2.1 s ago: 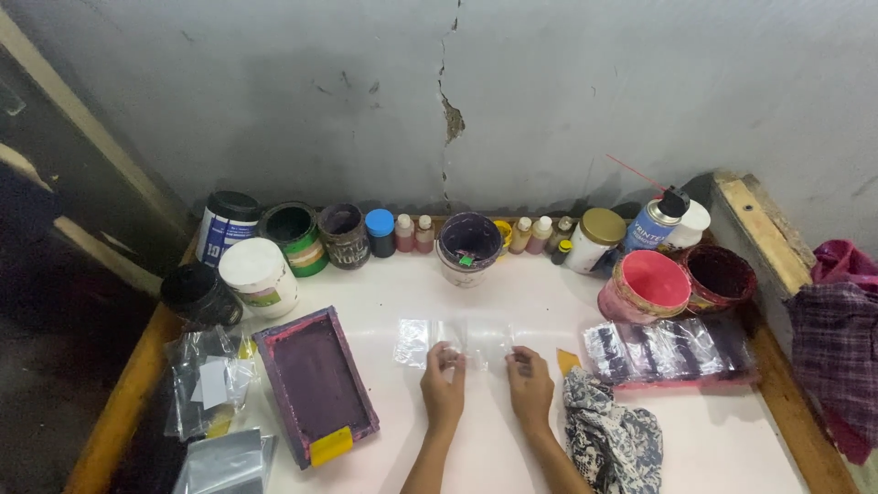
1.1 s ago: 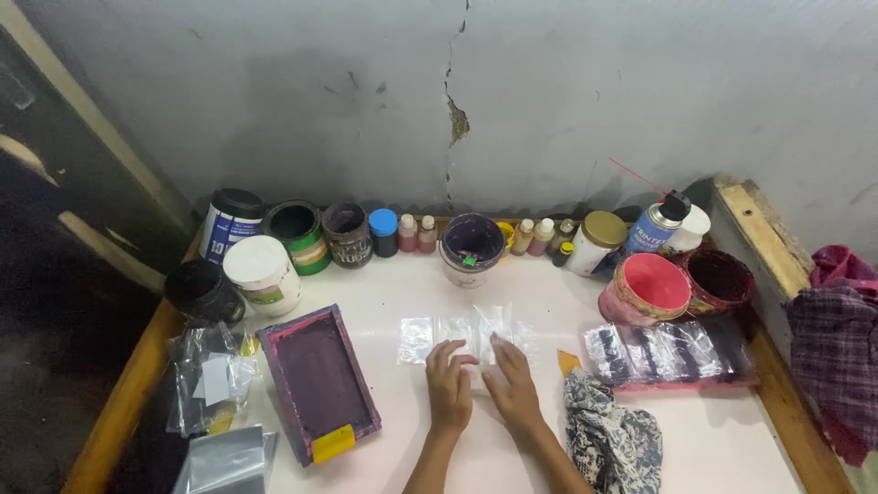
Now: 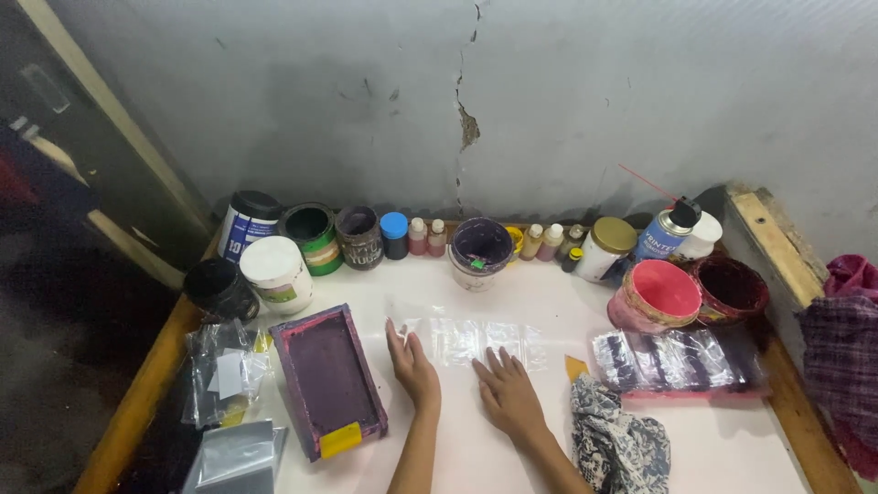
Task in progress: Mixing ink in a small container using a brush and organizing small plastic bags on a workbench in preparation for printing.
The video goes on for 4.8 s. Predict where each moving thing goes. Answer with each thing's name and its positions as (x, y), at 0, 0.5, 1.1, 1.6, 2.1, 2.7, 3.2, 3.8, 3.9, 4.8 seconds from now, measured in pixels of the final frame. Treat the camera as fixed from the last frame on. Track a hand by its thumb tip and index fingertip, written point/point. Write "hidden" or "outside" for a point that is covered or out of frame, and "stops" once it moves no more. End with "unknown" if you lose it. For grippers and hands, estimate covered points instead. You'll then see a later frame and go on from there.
small clear plastic bag: (414, 321) (366, 276) (363, 263) (398, 286) (388, 269) stops
left hand: (409, 336)/(386, 321) (396, 279)/(349, 281) (423, 282)/(387, 263) (409, 297)/(421, 292) (417, 312)/(402, 293) (406, 298)/(391, 287) (437, 331)/(422, 313) (445, 357)/(430, 341) (441, 357)/(425, 344) (450, 358)/(434, 341)
right hand: (483, 384)/(473, 359) (482, 385)/(473, 359) (481, 384)/(471, 358) (482, 385)/(472, 359) (482, 385)/(471, 359) (482, 383)/(472, 359) (482, 383)/(469, 359) (531, 356)/(530, 345) (533, 357)/(533, 348) (523, 360)/(539, 341)

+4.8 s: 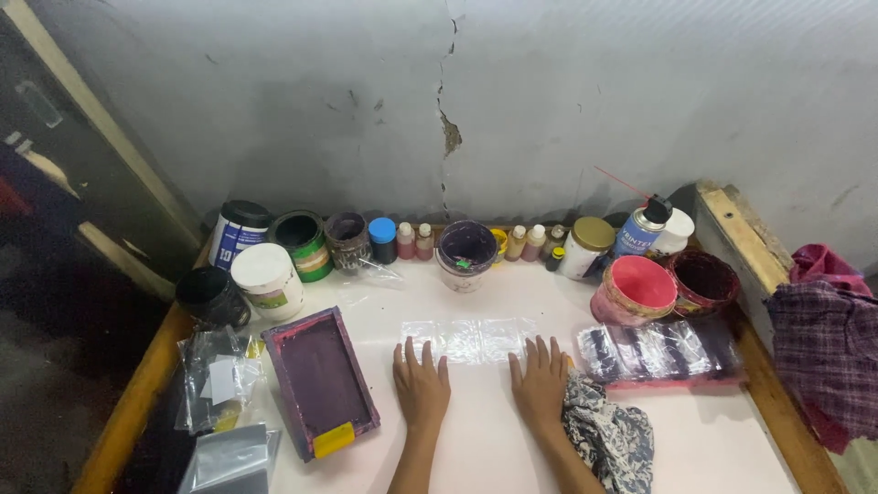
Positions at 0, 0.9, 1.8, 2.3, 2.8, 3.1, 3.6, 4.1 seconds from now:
tub of dark purple ink: (465, 255) (465, 255) (465, 255) (465, 255) (468, 254) (468, 255) (468, 330) (475, 375)
green-handled brush: (464, 262) (464, 262) (464, 262) (464, 262) (465, 264) (468, 265) (469, 373) (503, 412)
left hand: (442, 358)/(426, 342) (449, 361)/(436, 342) (445, 359)/(430, 343) (458, 340)/(431, 316) (491, 283)/(441, 252) (490, 279)/(442, 246) (479, 357)/(431, 315) (487, 401)/(434, 353)
right hand: (512, 357)/(527, 340) (508, 359)/(521, 342) (511, 358)/(526, 344) (494, 372)/(502, 350) (494, 373)/(500, 356) (496, 372)/(502, 356) (513, 390)/(518, 365) (503, 434)/(504, 415)

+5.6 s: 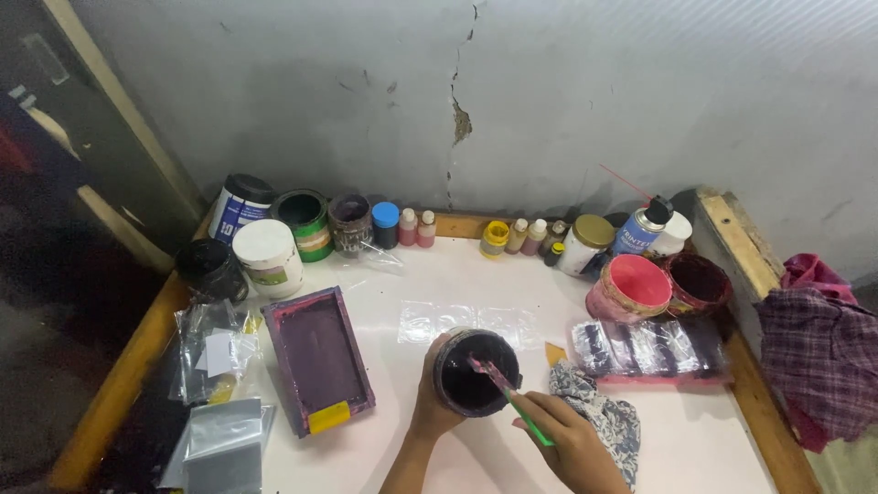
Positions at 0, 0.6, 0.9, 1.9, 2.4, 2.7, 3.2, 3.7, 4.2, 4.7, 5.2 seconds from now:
tub of dark purple ink: (475, 370) (481, 372) (482, 372) (473, 365) (477, 368) (470, 364) (466, 364) (460, 359) (469, 365) (489, 380) (489, 387)
green-handled brush: (513, 398) (508, 413) (507, 411) (508, 409) (509, 415) (520, 402) (522, 408) (525, 417) (537, 390) (533, 370) (513, 373)
left hand: (490, 399)/(449, 337) (489, 407)/(450, 343) (493, 409)/(451, 346) (485, 391)/(446, 346) (487, 389)/(459, 357) (485, 392)/(446, 350) (480, 384)/(442, 351) (473, 376)/(434, 347) (483, 387)/(443, 346) (505, 413)/(474, 351) (497, 427)/(466, 355)
right hand: (517, 427)/(511, 397) (547, 446)/(503, 415) (512, 440)/(502, 406) (518, 427)/(509, 402) (510, 421)/(504, 407) (537, 412)/(525, 399) (542, 415)/(530, 404) (554, 420)/(536, 416) (554, 394)/(546, 387) (543, 367)/(538, 366) (506, 379)/(499, 370)

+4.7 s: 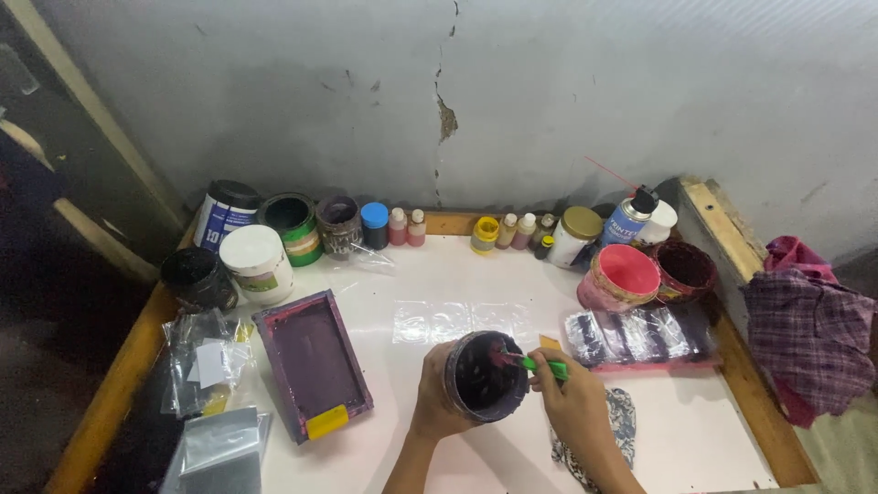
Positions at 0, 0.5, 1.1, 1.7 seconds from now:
green-handled brush: (527, 362) (508, 366) (518, 374) (505, 367)
left hand: (502, 406)/(468, 347) (494, 421)/(461, 351) (489, 406)/(434, 339) (493, 402)/(440, 342)
right hand: (537, 359)/(532, 358) (501, 372)/(494, 364) (530, 387)/(521, 375) (513, 379)/(510, 364)

